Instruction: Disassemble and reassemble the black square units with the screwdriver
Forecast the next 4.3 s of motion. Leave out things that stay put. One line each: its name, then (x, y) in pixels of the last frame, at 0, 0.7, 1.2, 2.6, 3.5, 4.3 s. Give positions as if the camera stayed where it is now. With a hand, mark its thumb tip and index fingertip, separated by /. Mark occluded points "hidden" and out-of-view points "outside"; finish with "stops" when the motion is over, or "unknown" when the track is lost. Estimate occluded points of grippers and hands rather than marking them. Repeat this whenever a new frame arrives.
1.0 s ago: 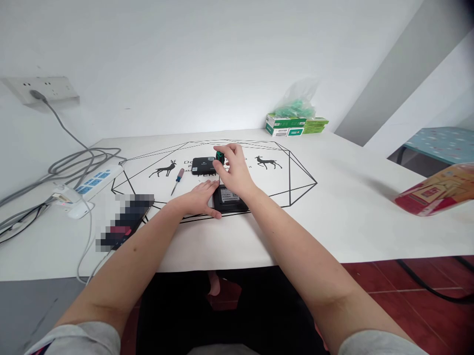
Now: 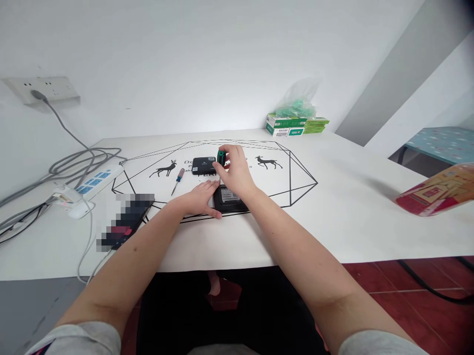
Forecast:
green and black screwdriver: (221, 163) (224, 160) (227, 157) (218, 165) (217, 178) (218, 177)
left hand: (222, 218)/(223, 179) (223, 220)/(222, 181) (217, 186)/(218, 185) (226, 212)/(225, 183) stops
right hand: (218, 164)/(216, 150) (220, 160)/(223, 146) (225, 154)/(231, 140) (213, 166)/(214, 153) (210, 167)/(214, 165) (222, 163)/(215, 166)

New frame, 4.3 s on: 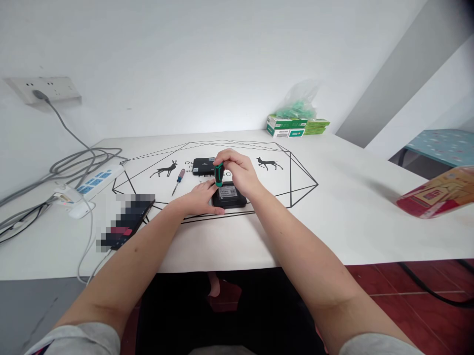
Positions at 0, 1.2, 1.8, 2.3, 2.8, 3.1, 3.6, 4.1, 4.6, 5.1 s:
right hand: (223, 164)/(216, 166) (212, 167)/(214, 165) (217, 169)/(214, 164) (211, 171)/(217, 164) (211, 170)/(215, 152) (213, 168)/(217, 151) (216, 171)/(211, 161) (213, 170)/(213, 164) (213, 169)/(216, 158) (213, 171)/(214, 158)

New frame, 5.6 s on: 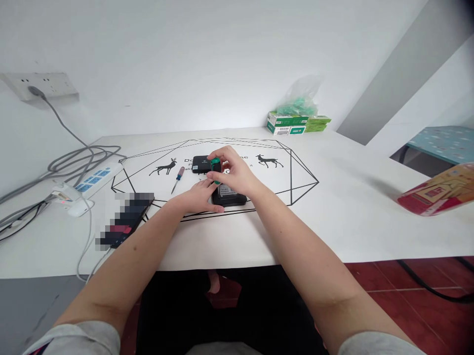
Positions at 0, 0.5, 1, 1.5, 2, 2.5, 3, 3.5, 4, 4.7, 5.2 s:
green and black screwdriver: (216, 170) (218, 169) (216, 170) (217, 170) (217, 170) (217, 169) (220, 168) (228, 157) (233, 152) (245, 166) (253, 176)
small red and blue screwdriver: (179, 177) (179, 177) (179, 177) (179, 177) (179, 177) (179, 177) (179, 177) (179, 177) (181, 170) (183, 162) (190, 164)
left hand: (225, 211)/(225, 180) (225, 211)/(223, 182) (225, 211)/(223, 181) (225, 211)/(223, 182) (225, 211)/(223, 181) (224, 211)/(223, 181) (225, 211)/(222, 182) (222, 191)/(219, 186) (191, 170)/(194, 171) (183, 157)/(183, 160) (197, 161)/(189, 163)
right hand: (209, 174)/(207, 160) (211, 170)/(210, 152) (213, 173)/(209, 155) (214, 171)/(210, 156) (216, 172)/(209, 156) (212, 173)/(208, 155) (213, 170)/(212, 152) (221, 156)/(225, 140) (228, 149)/(234, 135) (248, 172)/(250, 167) (231, 212)/(217, 181)

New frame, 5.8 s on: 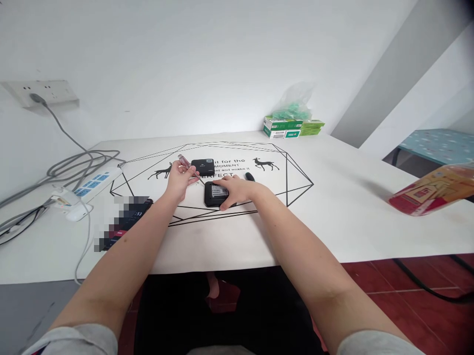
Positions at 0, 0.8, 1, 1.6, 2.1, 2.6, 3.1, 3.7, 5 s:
small red and blue screwdriver: (190, 167) (191, 166) (185, 171) (185, 172) (188, 177) (191, 178) (181, 194) (178, 183) (178, 183)
black square cover with label and metal plate: (218, 192) (218, 192) (218, 192) (218, 192) (217, 193) (217, 194) (215, 195) (215, 192) (222, 204)
black square case shell: (216, 201) (215, 201) (216, 201) (215, 201) (215, 202) (215, 203) (211, 202) (214, 199) (212, 191)
left hand: (197, 166)/(187, 165) (199, 171)/(185, 153) (193, 170)/(176, 158) (195, 171)/(178, 160) (195, 176)/(181, 165) (199, 179)/(187, 166) (183, 182)/(180, 175) (215, 213)/(211, 172) (212, 204)/(211, 184)
right hand: (221, 213)/(212, 183) (220, 211)/(210, 184) (220, 211)/(210, 184) (220, 212)/(210, 184) (223, 211)/(208, 184) (223, 211)/(209, 183) (208, 211)/(201, 186) (213, 208)/(208, 189) (232, 208)/(228, 191)

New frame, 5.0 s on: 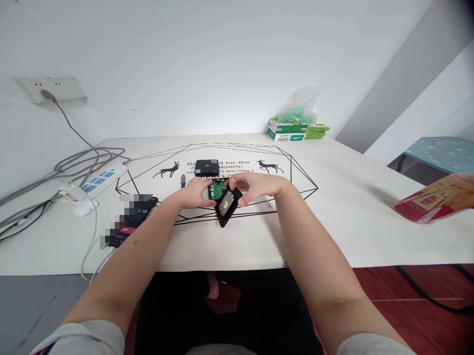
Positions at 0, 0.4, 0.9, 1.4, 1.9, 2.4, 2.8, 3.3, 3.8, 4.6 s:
black square cover with label and metal plate: (227, 204) (229, 212) (217, 215) (218, 217) (226, 216) stops
green circuit board: (218, 189) (221, 189) (223, 187) (224, 186) (224, 186) (223, 189) (224, 190) (222, 176) (248, 176) (245, 184)
left hand: (216, 204)/(215, 184) (217, 200)/(215, 184) (216, 199)/(214, 182) (217, 200)/(214, 182) (217, 199)/(215, 180) (216, 199)/(212, 175) (216, 199)/(215, 176) (204, 177)/(213, 173) (217, 198)/(212, 191) (215, 194)/(209, 176)
right hand: (238, 209)/(234, 191) (246, 226)/(228, 201) (229, 238)/(227, 214) (220, 232)/(223, 218) (227, 228)/(229, 213) (216, 190)/(214, 191) (217, 189)/(215, 189) (222, 167)/(229, 173) (251, 168)/(251, 164) (250, 174)/(251, 171)

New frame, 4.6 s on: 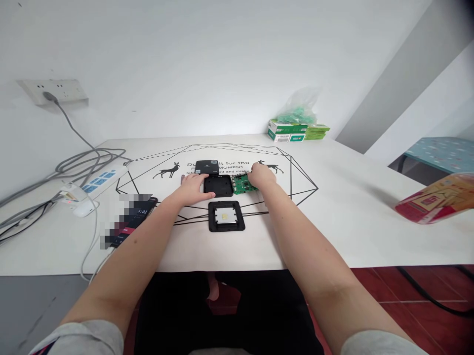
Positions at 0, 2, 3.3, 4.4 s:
right hand: (250, 175)/(251, 171) (209, 176)/(209, 167) (214, 167)/(207, 169) (218, 162)/(211, 166)

